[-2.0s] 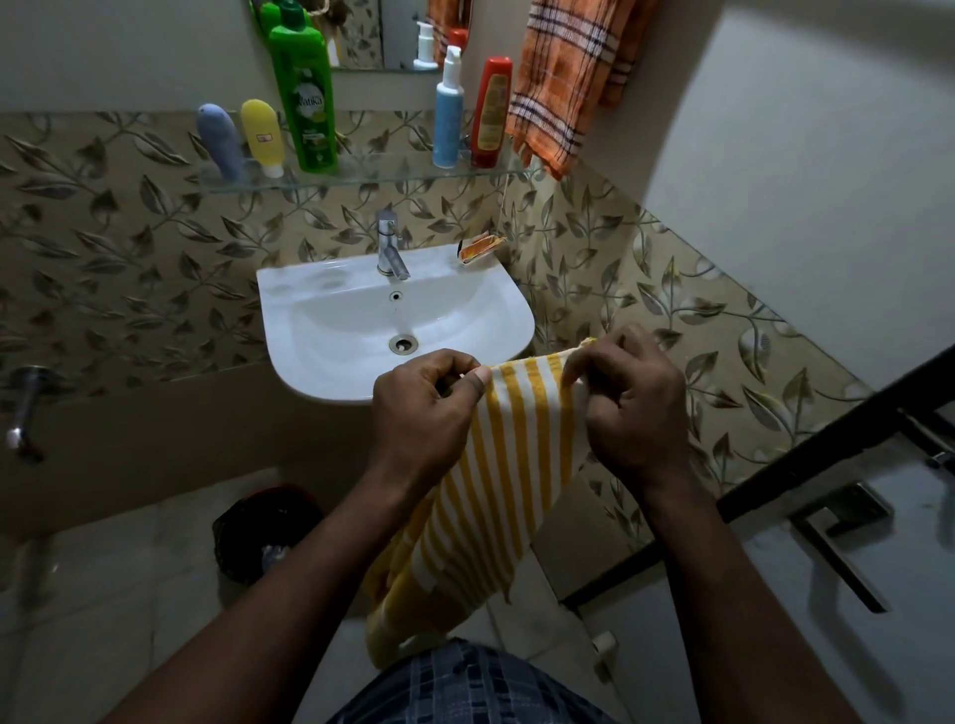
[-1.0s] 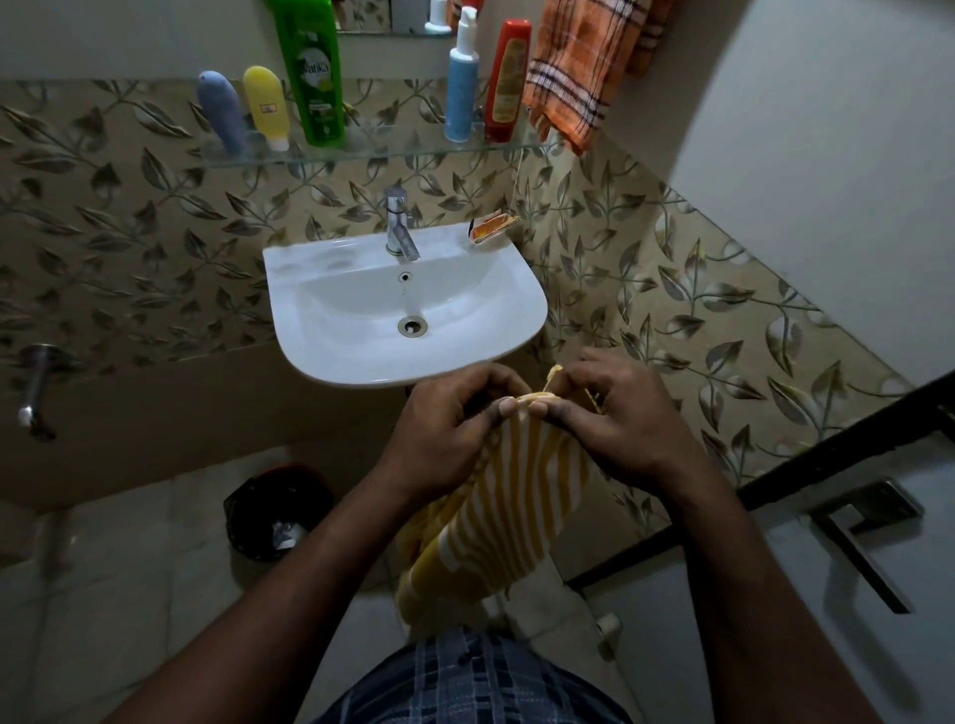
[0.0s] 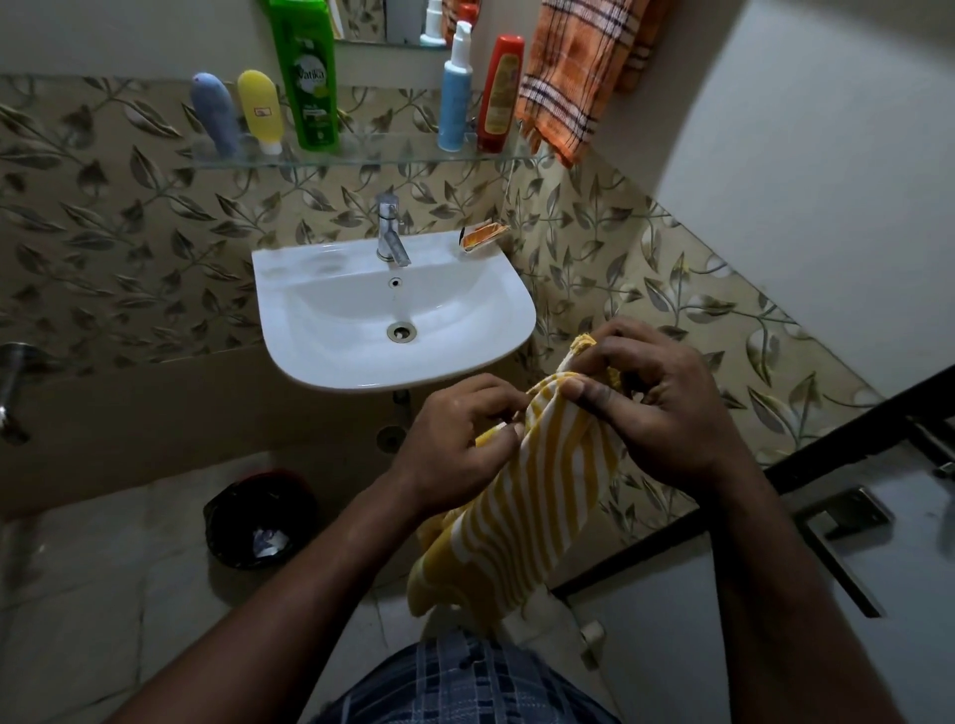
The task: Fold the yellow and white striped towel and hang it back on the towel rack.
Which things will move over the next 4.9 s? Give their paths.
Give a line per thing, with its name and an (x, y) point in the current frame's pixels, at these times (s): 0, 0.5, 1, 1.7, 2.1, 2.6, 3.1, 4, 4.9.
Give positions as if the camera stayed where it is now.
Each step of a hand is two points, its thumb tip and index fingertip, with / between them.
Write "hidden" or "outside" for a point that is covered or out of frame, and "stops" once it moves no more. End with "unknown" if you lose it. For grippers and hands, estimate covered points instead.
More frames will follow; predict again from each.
yellow and white striped towel: (522, 505) (532, 509) (525, 488) (510, 512) (503, 514) (523, 499) (532, 492) (510, 484) (527, 486)
left hand: (518, 420)/(532, 411) (517, 417)/(502, 432) (507, 386)/(516, 398) (521, 396)/(524, 391) (507, 408)/(509, 394) (489, 411)/(501, 403) (539, 426)/(528, 423) (438, 427)/(414, 443) (536, 429)/(522, 381)
right hand: (569, 377)/(568, 378) (591, 370)/(596, 367) (597, 366)/(605, 362) (536, 408)/(520, 371) (532, 411)/(541, 402) (549, 390)/(554, 388) (554, 380)/(561, 378) (615, 360)/(626, 358) (560, 378)/(569, 379)

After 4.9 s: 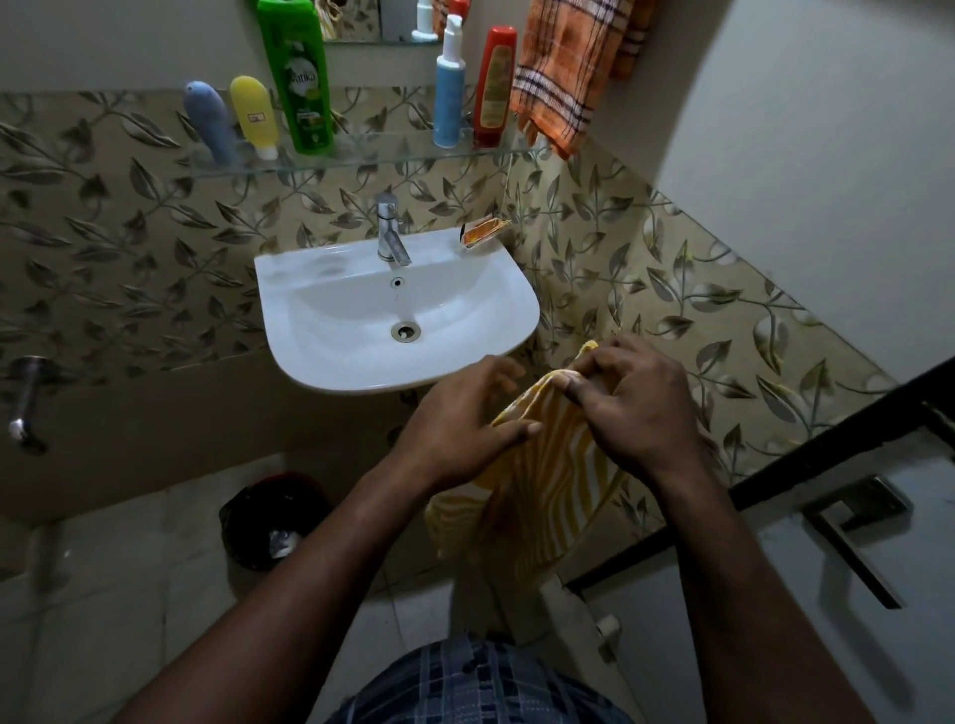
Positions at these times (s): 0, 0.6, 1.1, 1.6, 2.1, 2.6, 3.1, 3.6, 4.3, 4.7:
yellow and white striped towel: (530, 485) (540, 492) (518, 475) (506, 500) (516, 507) (534, 500) (528, 487) (523, 488) (530, 475) (521, 484)
left hand: (537, 427)/(522, 379) (523, 406)/(521, 410) (512, 386)/(516, 389) (512, 402)/(516, 401) (503, 423)/(499, 408) (521, 415)/(523, 397) (519, 396)/(498, 394) (527, 414)/(526, 410) (517, 379)/(520, 377) (515, 376)/(514, 377)
right hand: (560, 375)/(569, 375) (567, 368)/(579, 363) (572, 366)/(582, 329) (522, 410)/(531, 401) (540, 398)/(546, 397) (563, 389)/(571, 389) (582, 377)/(591, 377) (582, 375)/(590, 372) (599, 360)/(608, 354) (590, 363)/(596, 351)

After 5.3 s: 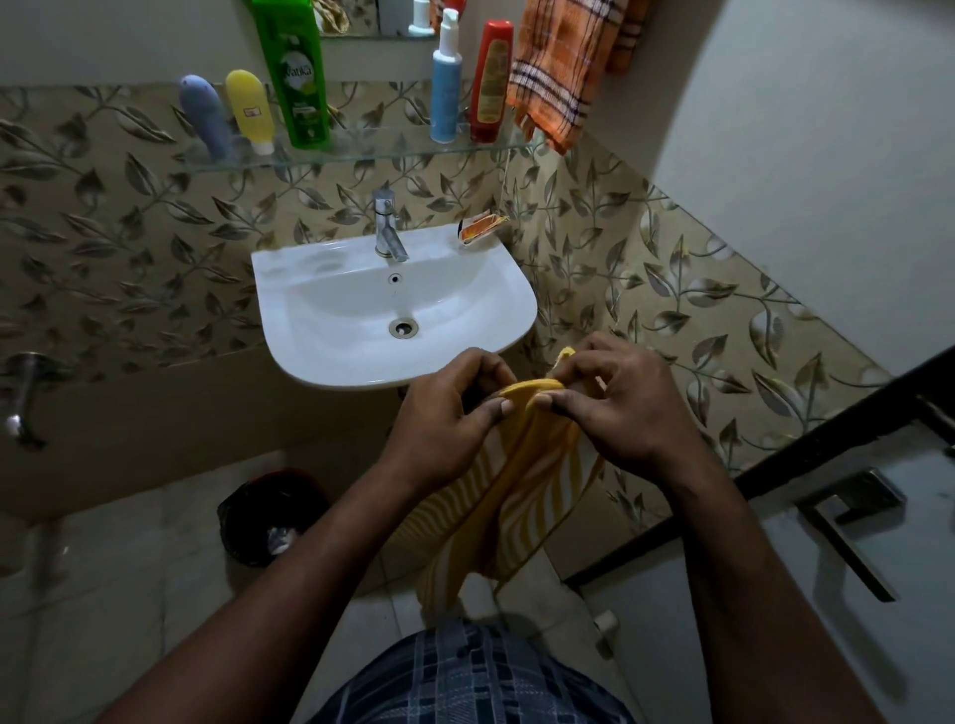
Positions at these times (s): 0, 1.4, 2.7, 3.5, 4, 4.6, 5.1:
yellow and white striped towel: (504, 493) (487, 515) (529, 468) (561, 460) (536, 480) (518, 499) (504, 490)
left hand: (510, 401)/(510, 387) (507, 417)/(515, 402) (434, 441)/(441, 432) (399, 425)/(399, 420) (563, 383)/(550, 370) (547, 383)/(547, 401) (522, 374)/(525, 367)
right hand: (539, 396)/(549, 387) (521, 411)/(528, 403) (619, 351)/(632, 350) (639, 360)/(650, 357) (574, 367)/(584, 362) (571, 367)/(584, 360) (551, 395)/(550, 396)

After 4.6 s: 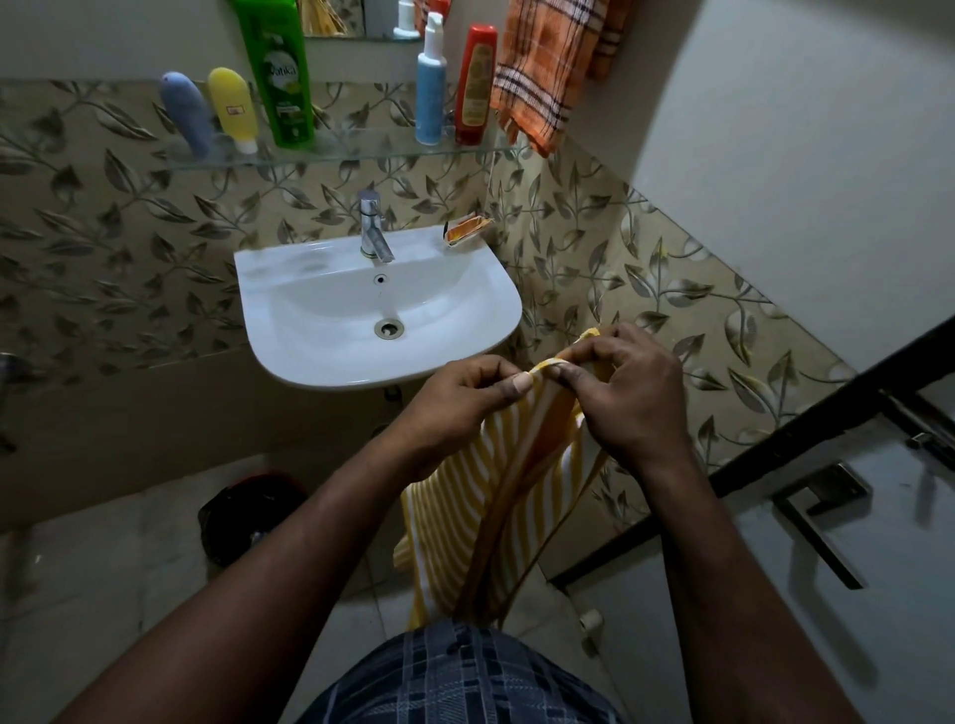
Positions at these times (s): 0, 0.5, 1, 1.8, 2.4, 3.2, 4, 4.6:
yellow and white striped towel: (500, 493) (486, 484) (462, 490) (497, 467) (514, 470) (501, 469) (470, 498) (509, 477)
left hand: (528, 378)/(528, 396) (504, 370)/(507, 363) (498, 365)/(497, 359) (478, 365)/(484, 368) (492, 389)/(486, 382) (469, 361)/(471, 353) (486, 399)/(481, 398) (452, 392)/(445, 400)
right hand: (552, 363)/(564, 356) (533, 390)/(531, 391) (521, 388)/(526, 390) (574, 364)/(581, 363) (595, 352)/(605, 351) (586, 354)/(593, 352) (515, 401)/(532, 389) (557, 370)/(576, 369)

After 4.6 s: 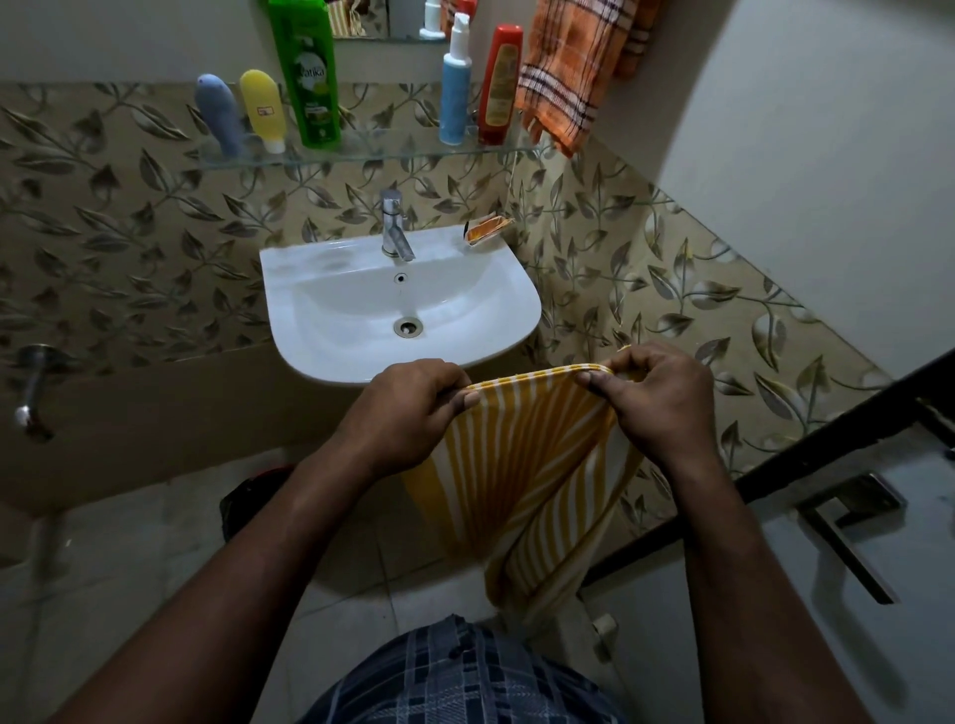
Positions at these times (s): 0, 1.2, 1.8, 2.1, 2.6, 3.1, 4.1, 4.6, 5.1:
yellow and white striped towel: (530, 478) (516, 482) (509, 450) (496, 456) (498, 476) (503, 473) (494, 512) (488, 486) (475, 498)
left hand: (474, 391)/(467, 399) (476, 372)/(474, 373) (479, 345)/(480, 361) (469, 324)/(471, 343) (462, 331)/(459, 363) (499, 359)/(499, 371) (501, 379)/(505, 371) (498, 372)/(495, 369) (498, 371)/(495, 359)
right hand: (580, 372)/(600, 370) (559, 375)/(567, 371) (558, 385)/(570, 388) (546, 388)/(557, 398) (571, 374)/(557, 355) (533, 381)/(555, 358) (517, 389)/(526, 371) (519, 383)/(524, 366) (521, 383)/(517, 361)

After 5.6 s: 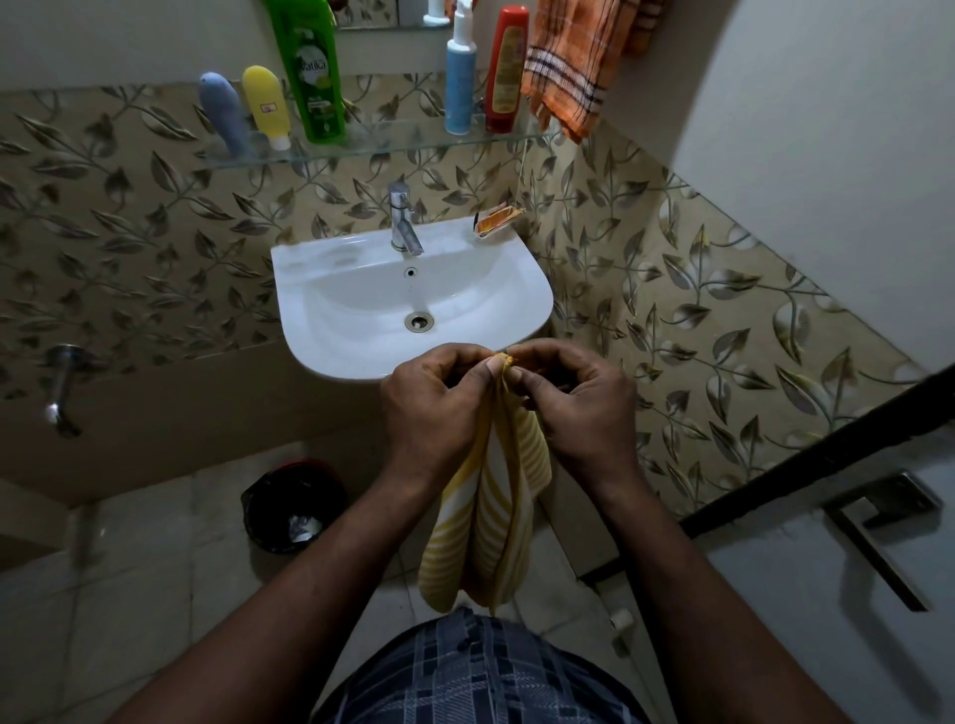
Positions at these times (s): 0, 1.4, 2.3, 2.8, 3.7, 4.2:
yellow and white striped towel: (485, 500) (512, 493) (527, 485) (522, 467) (520, 491) (531, 478)
left hand: (492, 356)/(490, 357) (518, 389)/(504, 370) (544, 370)/(542, 366) (532, 360)/(529, 355) (562, 361)/(544, 351) (523, 353)/(515, 333)
right hand: (513, 371)/(518, 350) (538, 372)/(534, 360) (576, 344)/(571, 326) (565, 328)/(559, 310) (571, 315)/(571, 311) (565, 322)/(561, 310)

